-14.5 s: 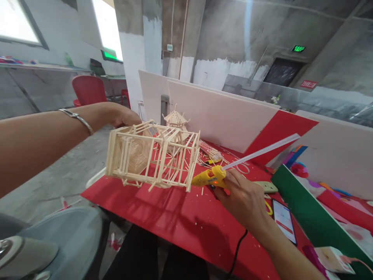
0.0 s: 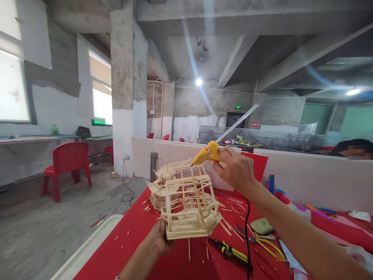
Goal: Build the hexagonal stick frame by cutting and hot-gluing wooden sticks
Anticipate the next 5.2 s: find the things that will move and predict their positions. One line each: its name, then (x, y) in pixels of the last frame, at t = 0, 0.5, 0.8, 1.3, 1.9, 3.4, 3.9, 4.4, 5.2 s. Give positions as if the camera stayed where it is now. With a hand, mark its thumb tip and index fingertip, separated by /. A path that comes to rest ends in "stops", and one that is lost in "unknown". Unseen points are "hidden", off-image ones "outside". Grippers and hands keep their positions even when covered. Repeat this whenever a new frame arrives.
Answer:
hexagonal wooden stick frame: hidden (189, 204) (187, 202) (184, 200) (185, 202) hidden (182, 189) (183, 189) (185, 191)
yellow hot glue gun: (207, 153) (208, 152) (213, 149) (216, 150) (217, 149) (214, 154) (215, 157) (219, 158) (225, 154)
right hand: (217, 160)/(217, 150) (219, 159)/(218, 149) (223, 156)/(222, 146) (227, 156)/(225, 146) (226, 158)/(226, 152) (225, 161)/(223, 151) (226, 162)/(224, 153) (231, 162)/(228, 153) (236, 160)/(235, 152)

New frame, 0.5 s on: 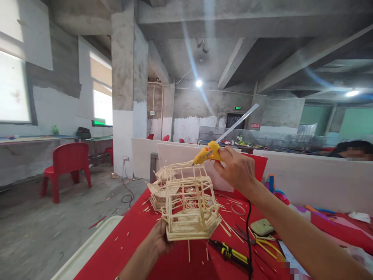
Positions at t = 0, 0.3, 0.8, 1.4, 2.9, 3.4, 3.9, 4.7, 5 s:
hexagonal wooden stick frame: (189, 205) (187, 203) (184, 201) (185, 203) hidden (182, 190) (183, 190) (185, 192) (186, 190)
yellow hot glue gun: (208, 153) (213, 150) (215, 151) (217, 150) (214, 155) (215, 158) (219, 159) (225, 155) (226, 154)
right hand: (219, 160)/(218, 150) (223, 157)/(222, 147) (227, 157)/(225, 147) (226, 159)/(225, 153) (224, 161)/(223, 152) (226, 163)/(224, 154) (230, 163)/(228, 154) (235, 161)/(234, 153) (237, 160)/(235, 153)

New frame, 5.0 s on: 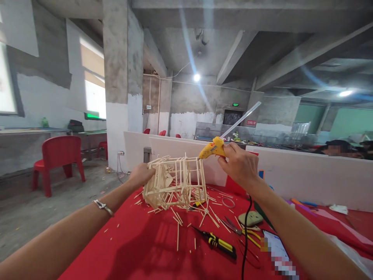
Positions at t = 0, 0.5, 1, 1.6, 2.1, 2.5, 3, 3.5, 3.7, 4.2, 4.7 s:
hexagonal wooden stick frame: (175, 184) (174, 185) (173, 185) (172, 180) (172, 179) (172, 179) (170, 179) (168, 178) (168, 178) (167, 181) (168, 183)
yellow hot glue gun: (213, 149) (211, 152) (212, 152) (211, 155) (214, 155) (213, 157) (212, 159) (210, 163) (214, 160) (219, 163) (215, 163)
left hand: (155, 172)/(152, 176) (153, 172)/(151, 177) (152, 172)/(151, 177) (149, 170)/(148, 176) (147, 170)/(146, 177) (147, 171)/(146, 177) (145, 170)/(144, 177) (143, 170)/(142, 178) (142, 171)/(141, 179) (141, 174)/(138, 183) (145, 173)/(140, 181)
right hand: (223, 154)/(222, 147) (222, 157)/(220, 149) (222, 157)/(220, 149) (222, 160)/(220, 154) (224, 161)/(222, 152) (223, 164)/(221, 157) (223, 165)/(222, 159) (221, 168)/(218, 160) (222, 167)/(221, 159) (225, 170)/(227, 167) (224, 171)/(222, 166)

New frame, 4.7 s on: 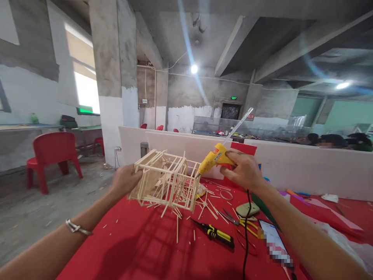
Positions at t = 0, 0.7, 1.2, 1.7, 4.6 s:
hexagonal wooden stick frame: (166, 180) (163, 184) (161, 194) (163, 203) hidden
yellow hot glue gun: (214, 158) (211, 165) (210, 167) (215, 157) (233, 171)
left hand: (142, 170)/(138, 178) (149, 161)/(143, 166) (149, 165)/(143, 169) (150, 184)/(146, 187) unknown
right hand: (224, 166)/(222, 161) (223, 167)/(218, 162) (222, 168)/(218, 164) (227, 160)/(226, 156) (231, 177)/(237, 177)

